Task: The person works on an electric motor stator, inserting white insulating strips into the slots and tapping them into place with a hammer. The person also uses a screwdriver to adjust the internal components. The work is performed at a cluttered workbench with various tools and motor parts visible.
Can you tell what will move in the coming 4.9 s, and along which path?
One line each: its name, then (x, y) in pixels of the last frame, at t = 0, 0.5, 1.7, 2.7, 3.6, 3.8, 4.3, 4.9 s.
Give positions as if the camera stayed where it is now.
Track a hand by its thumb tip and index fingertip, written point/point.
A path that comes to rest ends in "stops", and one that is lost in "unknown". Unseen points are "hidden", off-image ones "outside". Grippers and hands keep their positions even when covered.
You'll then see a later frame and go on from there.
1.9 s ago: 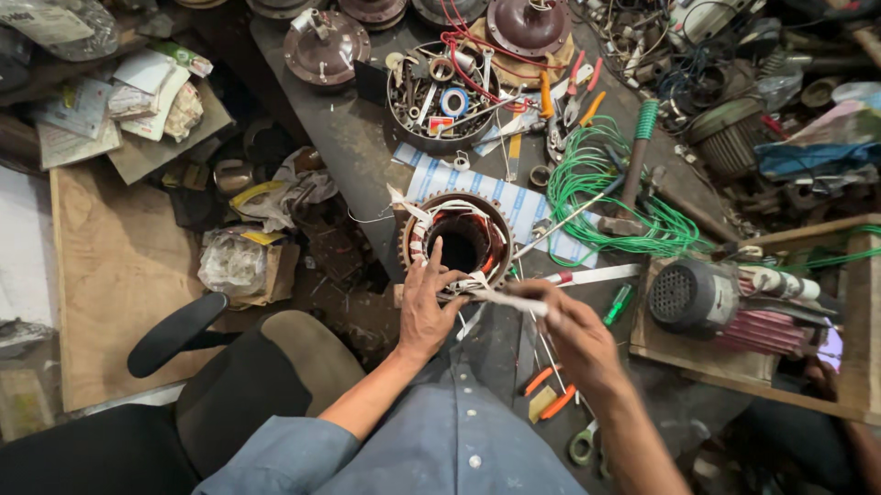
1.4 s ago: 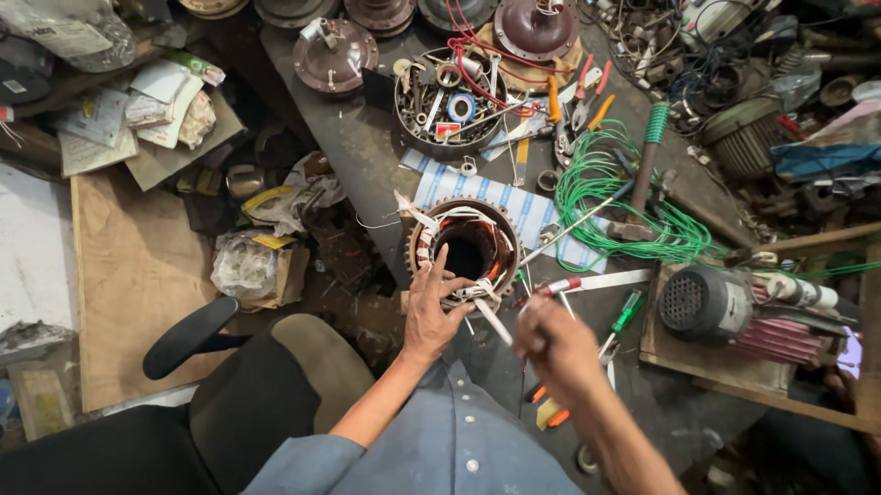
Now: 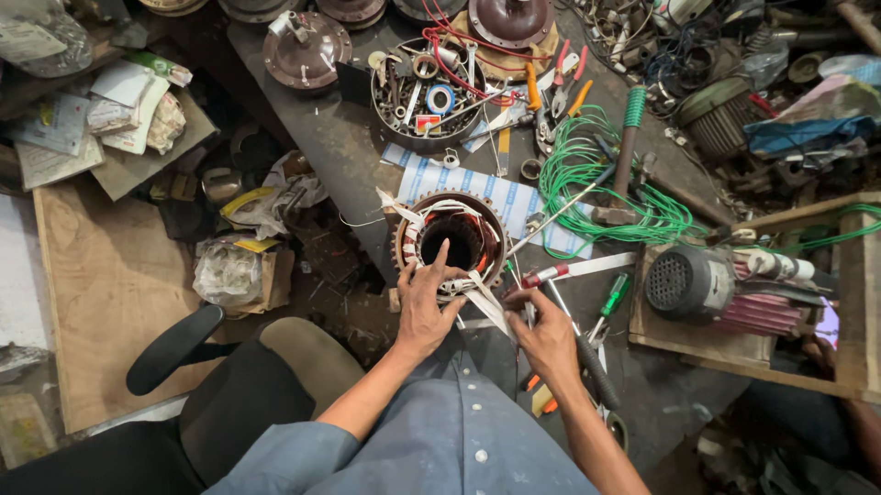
long white insulating strip: (490, 308) (493, 307) (493, 325) (485, 321) (491, 327) (494, 324) (489, 331) (485, 307)
left hand: (465, 301)/(444, 242) (468, 301)/(446, 243) (471, 310)/(477, 267) (473, 317)/(475, 268) (468, 313)/(481, 264) (474, 309)/(478, 256) (467, 335)/(498, 292) (474, 347)/(497, 333)
right hand: (508, 315)/(512, 302) (510, 313)/(516, 308) (498, 321)/(507, 336) (488, 334)/(492, 343) (510, 308)/(517, 330) (511, 302)/(520, 330) (514, 322)/(509, 347) (503, 308)/(500, 312)

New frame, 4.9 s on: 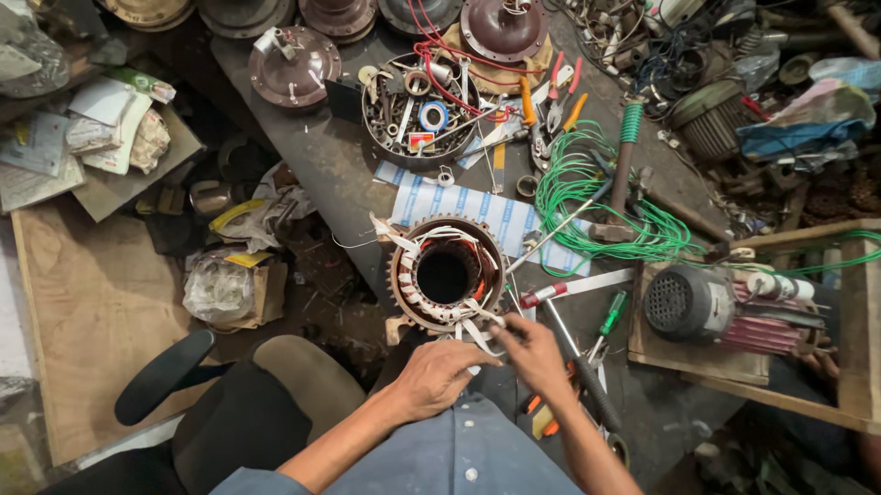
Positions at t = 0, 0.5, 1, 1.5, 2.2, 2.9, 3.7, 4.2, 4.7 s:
long white insulating strip: (478, 331) (496, 333) (482, 335) (486, 340) (478, 325) (485, 329) (465, 324) (635, 362) (591, 447)
left hand: (468, 377)/(491, 363) (467, 379)/(493, 366) (469, 370)/(499, 344) (476, 384)/(491, 376) (477, 388)/(498, 376) (476, 386)/(498, 373) (483, 386)/(501, 375) (485, 398)/(518, 380) (497, 406)/(509, 402)
right hand: (495, 330)/(493, 333) (492, 278)/(491, 253) (505, 331)/(508, 347) (507, 351)/(506, 368) (468, 292)/(445, 289) (452, 277)/(460, 280) (476, 322)/(483, 312) (679, 389)/(683, 394) unknown

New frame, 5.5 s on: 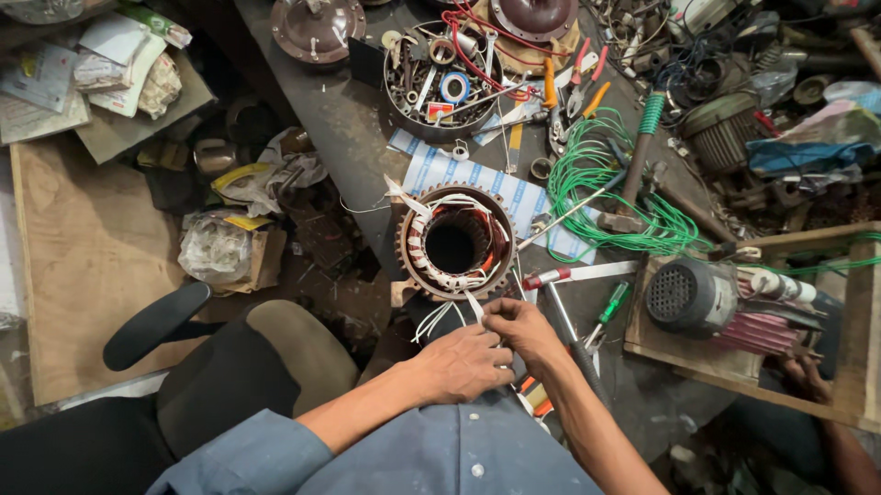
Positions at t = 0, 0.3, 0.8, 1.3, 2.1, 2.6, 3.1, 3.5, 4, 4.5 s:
long white insulating strip: (478, 309) (493, 368) (481, 347) (480, 341) (484, 303) (481, 308) (469, 307) (492, 330) (468, 305) (475, 334)
left hand: (489, 380)/(500, 379) (468, 330)/(471, 305) (437, 264)/(377, 223) (427, 259)/(384, 219) (435, 263)/(394, 233) (438, 256)/(405, 207) (436, 246)/(408, 193) (452, 291)/(459, 228) (456, 293)/(482, 259) (454, 306)/(467, 294)
right hand: (484, 317)/(483, 317) (493, 316)/(490, 314) (498, 312)/(495, 319) (487, 310)/(489, 323) (494, 313)/(491, 328) (489, 320)/(483, 334) (478, 319)/(465, 330) (494, 278)/(483, 290) (471, 303)/(460, 316) (496, 311)/(486, 311)

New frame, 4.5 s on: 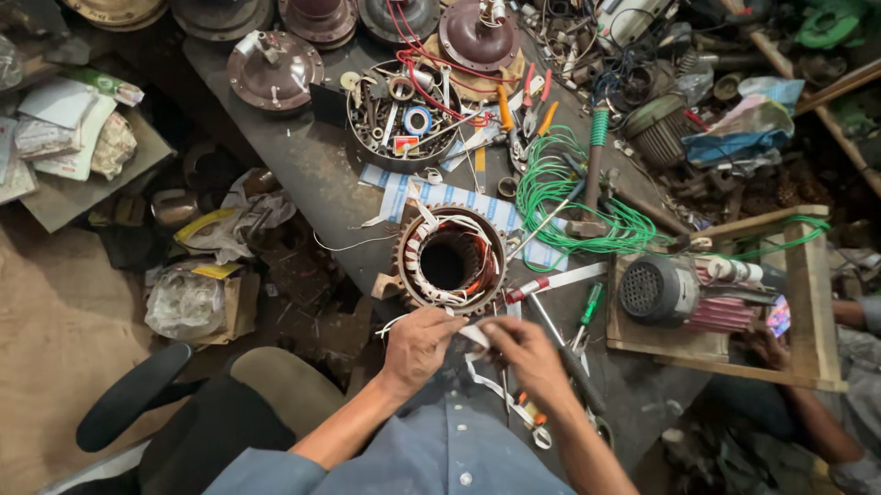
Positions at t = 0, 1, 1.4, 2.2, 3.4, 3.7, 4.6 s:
long white insulating strip: (475, 355) (468, 376) (472, 380) (467, 379) (465, 374) stops
small red-headed mallet: (553, 330) (561, 315) (508, 325) (486, 325) (482, 333) (492, 317) (479, 303)
left hand: (451, 331)/(462, 317) (431, 324)/(442, 331) (424, 318)/(435, 330) (418, 314)/(430, 324) (418, 314)/(426, 323) (419, 315)/(429, 324) (415, 311)/(427, 317)
right hand: (491, 329)/(481, 331) (562, 329)/(570, 324) (525, 351)/(513, 316) (503, 344)/(486, 310) (514, 354)/(481, 323) (503, 339)/(487, 302) (488, 312)/(485, 273)

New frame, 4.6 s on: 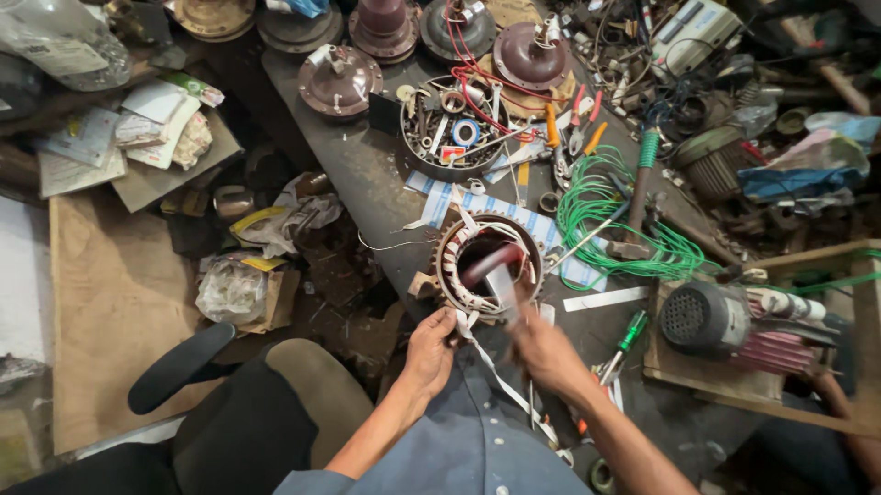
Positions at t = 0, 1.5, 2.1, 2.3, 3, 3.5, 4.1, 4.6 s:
small red-headed mallet: (512, 308) (512, 331) (534, 310) (522, 322) (521, 311) (525, 311) (517, 306) (519, 315)
right hand: (521, 316)/(520, 279) (538, 360)/(505, 314) (529, 334)/(522, 291) (528, 347)/(518, 299) (525, 344)/(514, 297) (523, 328)/(520, 290) (516, 319)/(519, 278) (520, 328)/(515, 285)

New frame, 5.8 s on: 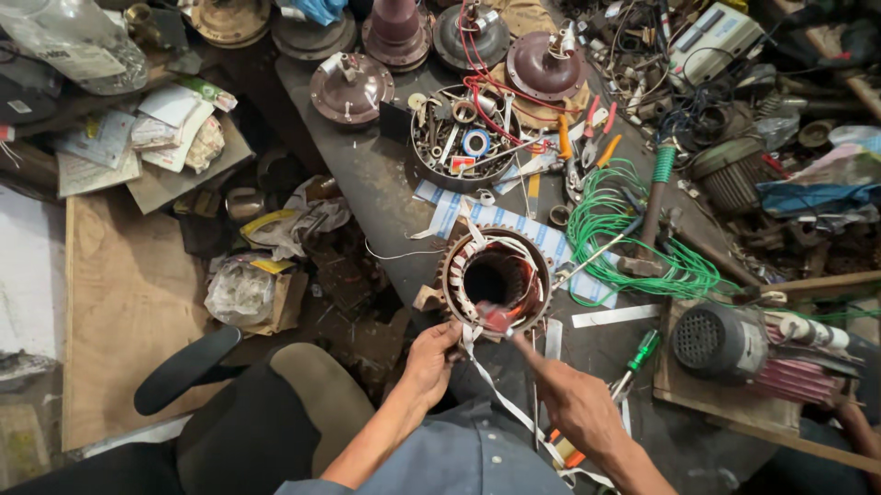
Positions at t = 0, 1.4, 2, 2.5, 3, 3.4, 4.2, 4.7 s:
long white insulating strip: (498, 393) (504, 399) (520, 382) (520, 383) (524, 386) (529, 383) (520, 386) (562, 373)
small red-headed mallet: (530, 351) (577, 344) (598, 399) (608, 402) stops
left hand: (456, 321)/(466, 329) (469, 327)/(478, 335) (539, 307)/(531, 303) (524, 310)/(527, 294) (501, 320)/(514, 280) (500, 321)/(514, 277) (507, 326)/(535, 289) (501, 346)/(543, 331)
right hand: (544, 386)/(518, 332) (572, 371)/(584, 323) (566, 360)/(591, 321) (525, 327)/(533, 303) (521, 312)/(523, 305) (524, 314)/(528, 307) (526, 350)/(531, 340) (606, 407)/(615, 399)

